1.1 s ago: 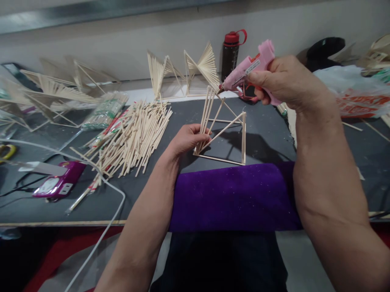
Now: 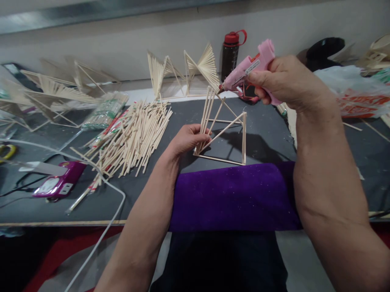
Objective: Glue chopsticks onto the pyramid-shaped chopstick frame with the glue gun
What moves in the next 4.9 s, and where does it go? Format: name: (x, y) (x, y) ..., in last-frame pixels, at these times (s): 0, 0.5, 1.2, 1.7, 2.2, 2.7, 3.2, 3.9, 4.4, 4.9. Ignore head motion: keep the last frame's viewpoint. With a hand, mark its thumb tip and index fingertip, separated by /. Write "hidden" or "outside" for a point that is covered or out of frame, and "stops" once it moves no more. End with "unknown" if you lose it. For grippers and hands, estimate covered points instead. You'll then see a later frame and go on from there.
pink glue gun: (253, 69) (253, 69) (251, 68) (252, 70) (277, 57) (280, 114) (273, 118) stops
right hand: (249, 81)/(259, 95) (251, 82)/(258, 96) (250, 82)/(259, 98) (250, 83)/(250, 96) (269, 69)/(266, 81) (275, 114)/(274, 117) (264, 101)/(263, 106) (221, 91)/(220, 92) (216, 90)/(219, 93) (215, 89)/(217, 94)

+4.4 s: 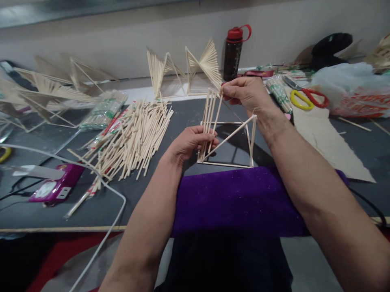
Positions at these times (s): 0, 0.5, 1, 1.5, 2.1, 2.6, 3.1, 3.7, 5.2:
single wooden chopstick: (216, 122) (215, 123) (213, 126) (211, 129) (210, 129) (210, 130) (210, 130) (209, 129) (212, 128)
right hand: (221, 88)/(223, 92) (219, 88)/(221, 93) (217, 92)/(220, 95) (215, 97)/(215, 98) (214, 98)/(213, 97) (214, 99)/(213, 99) (213, 99)/(213, 99) (208, 92)/(214, 104) (215, 92)/(219, 106)

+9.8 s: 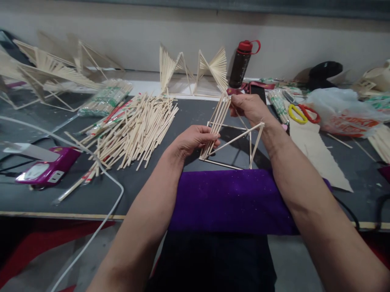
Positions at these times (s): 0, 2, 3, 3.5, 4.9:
pink glue gun: hidden (283, 123) (283, 93) (278, 96) (282, 95)
right hand: (230, 94)/(230, 108) (277, 127)/(282, 129) (270, 96)/(267, 108) (268, 100)/(268, 114) (284, 79)/(268, 104)

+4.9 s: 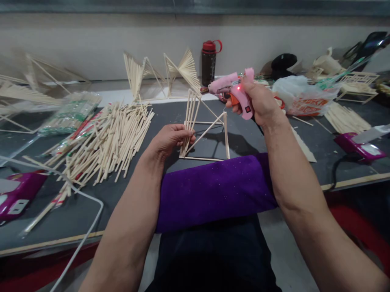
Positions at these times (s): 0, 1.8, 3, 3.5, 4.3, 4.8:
pink glue gun: (235, 88) (263, 48) (235, 97) (235, 94) (235, 90) (224, 88)
pyramid-shaped chopstick frame: (205, 130) (196, 132) stops
right hand: (239, 73)/(232, 97) (251, 50)/(242, 71) (220, 110)/(218, 111) unknown

